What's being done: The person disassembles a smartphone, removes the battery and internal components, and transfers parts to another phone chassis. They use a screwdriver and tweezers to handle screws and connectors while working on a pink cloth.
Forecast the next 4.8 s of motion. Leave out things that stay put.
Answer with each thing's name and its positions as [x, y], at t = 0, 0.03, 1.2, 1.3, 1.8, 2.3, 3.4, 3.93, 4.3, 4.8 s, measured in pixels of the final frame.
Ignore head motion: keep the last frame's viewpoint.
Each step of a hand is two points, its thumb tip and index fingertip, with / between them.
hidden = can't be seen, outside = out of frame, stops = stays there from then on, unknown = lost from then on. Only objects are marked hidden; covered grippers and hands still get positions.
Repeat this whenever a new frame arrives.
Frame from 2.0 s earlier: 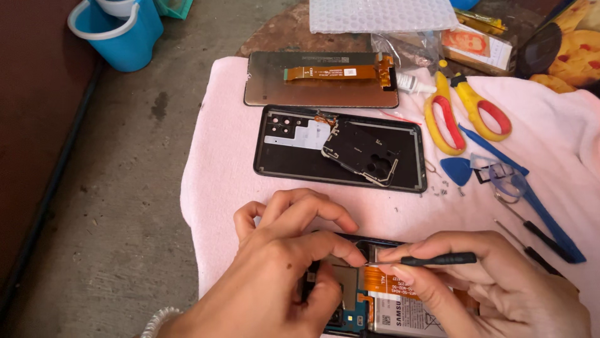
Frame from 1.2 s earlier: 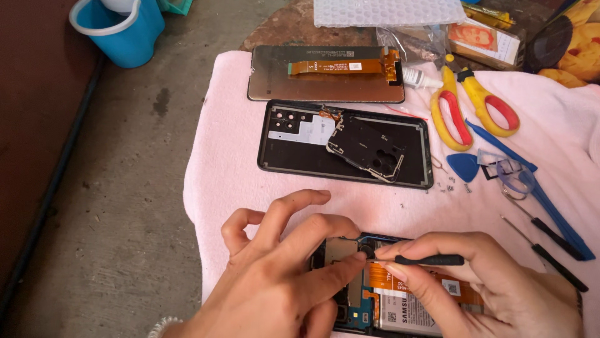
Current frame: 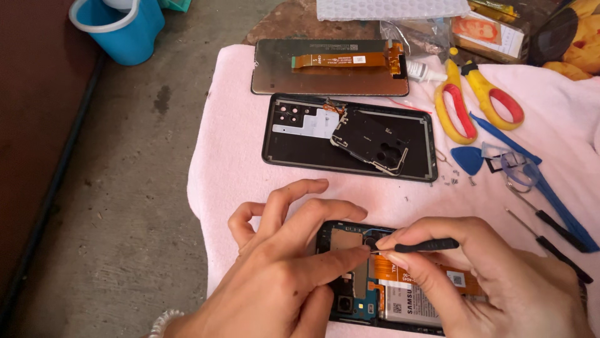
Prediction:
black-handled precision screwdriver: [417, 246] [417, 246] [406, 238] [410, 235] [406, 237] [423, 226] [417, 226] [399, 243] [399, 240] [403, 237]
left hand: [312, 293]/[363, 267] [312, 293]/[364, 267] [306, 279]/[358, 255] [305, 275]/[357, 253] [347, 259]/[373, 234] [409, 255]/[409, 228] [407, 249]/[423, 228] outside/[385, 170] outside/[364, 205] outside/[358, 201]
right hand: [412, 258]/[408, 239] [411, 259]/[408, 239] [400, 258]/[399, 233] [398, 254]/[400, 234] [386, 254]/[400, 245] [404, 249]/[418, 226] [399, 248]/[417, 224] [399, 261]/[395, 237] [387, 257]/[399, 236] [402, 256]/[389, 212]

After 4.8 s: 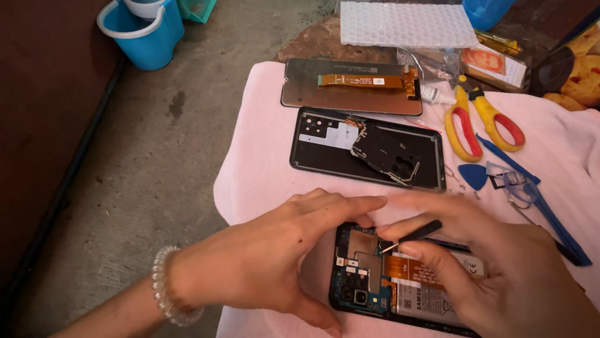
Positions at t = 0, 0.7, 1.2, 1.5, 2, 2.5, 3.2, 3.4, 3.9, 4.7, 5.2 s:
black-handled precision screwdriver: [412, 236] [405, 236] [401, 231] [402, 233] [433, 208] [552, 159] hidden hidden hidden hidden hidden
black motherboard cover plate: [385, 153] [385, 153] [385, 153] [385, 153] [385, 153] [385, 153] [398, 147] [399, 144] [443, 112] [343, 253] [362, 260]
left hand: [334, 337]/[375, 200] [330, 324]/[376, 212] [350, 265]/[374, 243] [371, 267]/[381, 245] [393, 232]/[386, 220] [395, 176]/[395, 174] [366, 210]/[379, 201] [366, 210]/[377, 202] [357, 206]/[356, 200] [324, 254]/[332, 227] [343, 250]/[356, 217]
right hand: [411, 252]/[400, 213] [419, 241]/[412, 200] [424, 229]/[421, 207] [416, 238]/[419, 218] [468, 206]/[478, 189] [582, 159]/outside [406, 195]/[412, 167] [408, 196]/[418, 169] [439, 168]/[455, 147] [443, 241]/[444, 197] [404, 309]/[395, 205]

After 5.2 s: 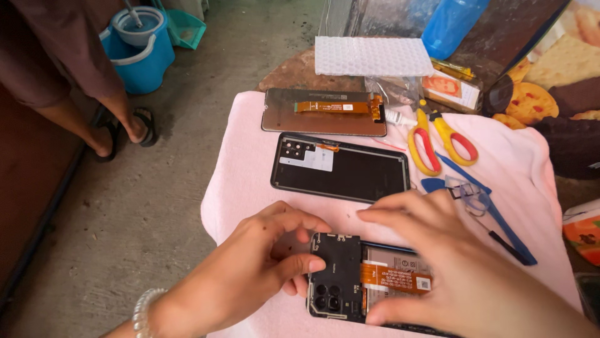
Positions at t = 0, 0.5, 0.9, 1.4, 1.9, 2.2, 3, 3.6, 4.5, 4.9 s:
black-handled precision screwdriver: hidden [385, 230] [386, 235] [386, 235] [392, 231] hidden hidden [396, 222] hidden hidden
black motherboard cover plate: [336, 275] [338, 275] [336, 278] [336, 277] [336, 278] [337, 278] [340, 281] [345, 289] [338, 272] [338, 271]
left hand: [320, 267]/[333, 236] [324, 266]/[330, 236] [314, 333]/[340, 242] [314, 332]/[340, 264] [312, 326]/[338, 264] [311, 325]/[331, 265] [318, 327]/[328, 272] [315, 327]/[327, 285] [242, 301]/[311, 269] [257, 313]/[309, 279]
right hand: [379, 320]/[369, 223] [365, 336]/[348, 237] outside/[352, 235] [367, 336]/[354, 246] [364, 315]/[353, 245] [369, 293]/[355, 242] [409, 253]/[372, 230] [370, 289]/[359, 246] [366, 293]/[375, 251] [365, 292]/[373, 246]

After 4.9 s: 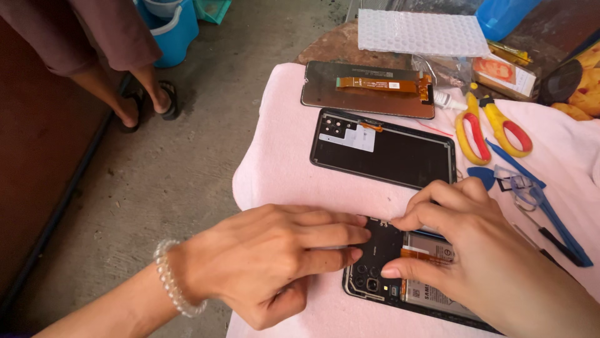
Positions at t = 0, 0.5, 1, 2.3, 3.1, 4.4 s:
black-handled precision screwdriver: hidden hidden [532, 169] [446, 187] [491, 188] [435, 219]
tiny silver screw: [387, 198] [387, 198] [387, 198] [404, 204] [423, 203] [404, 234]
left hand: [296, 292]/[349, 263] [343, 307]/[349, 271] [367, 304]/[353, 279] [385, 212]/[384, 208] [420, 200]/[418, 210] [355, 250]/[397, 241]
right hand: [399, 282]/[408, 237] [390, 302]/[400, 235] [507, 168]/[493, 140] [462, 179]/[449, 175] [512, 175]/[507, 167] [443, 227]/[435, 214]

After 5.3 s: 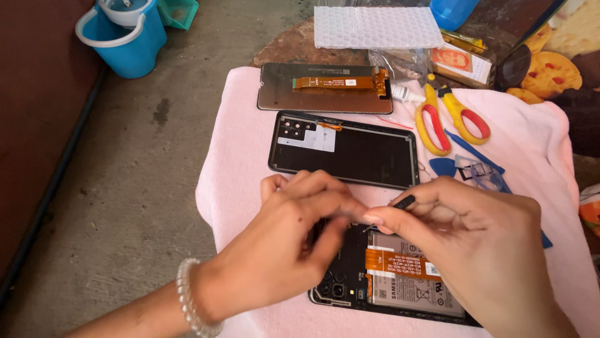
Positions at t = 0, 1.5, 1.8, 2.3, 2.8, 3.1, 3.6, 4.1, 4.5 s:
black-handled precision screwdriver: [398, 207] [377, 211] [374, 211] [382, 213] [393, 211] [387, 211] [392, 208] [397, 209] [378, 185]
left hand: [337, 231]/[358, 223] [327, 322]/[340, 236] [299, 318]/[337, 229] [308, 289]/[335, 241] [309, 281]/[335, 245] [307, 287]/[336, 247] [306, 285]/[334, 243] [306, 288]/[339, 242] [318, 295]/[339, 238]
right hand: [384, 216]/[391, 206] [393, 210]/[376, 186] [396, 199]/[379, 181] [403, 201]/[393, 188] [404, 200]/[410, 189] [406, 202]/[390, 185] [397, 217]/[393, 202] [387, 218]/[406, 212] [382, 215]/[405, 225]

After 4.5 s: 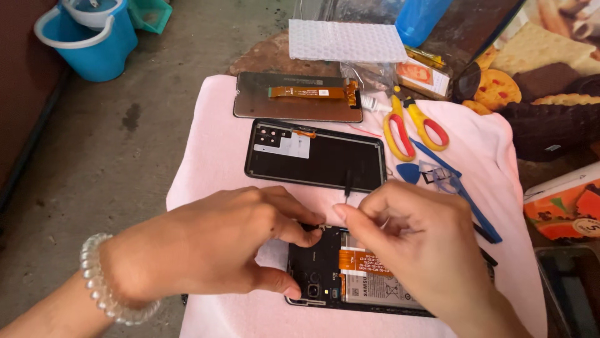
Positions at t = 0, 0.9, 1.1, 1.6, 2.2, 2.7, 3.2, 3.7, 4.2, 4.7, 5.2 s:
black-handled precision screwdriver: [348, 190] [397, 191] [404, 185] [419, 170] [429, 168] [443, 165] [449, 162] [442, 163] [436, 167] [431, 170] [428, 174]
tiny silver screw: hidden hidden hidden hidden hidden hidden hidden [397, 186] [387, 185] [385, 187] [381, 191]
left hand: [291, 297]/[312, 241] [306, 319]/[327, 245] [305, 313]/[327, 248] [306, 316]/[324, 242] [364, 210]/[364, 197] [390, 190]/[395, 175] [399, 181]/[397, 174] [387, 179]/[380, 154] [375, 182]/[372, 170] [371, 185]/[363, 171] [368, 187]/[356, 175]
right hand: [352, 218]/[373, 227] [411, 202]/[413, 191] [436, 176]/[432, 168] [427, 168]/[422, 162] [433, 164]/[431, 159] [448, 157]/[445, 153] [456, 153]/[453, 147] [455, 149]/[449, 141] [449, 159]/[450, 151] [443, 166]/[443, 155] [443, 168]/[441, 156]

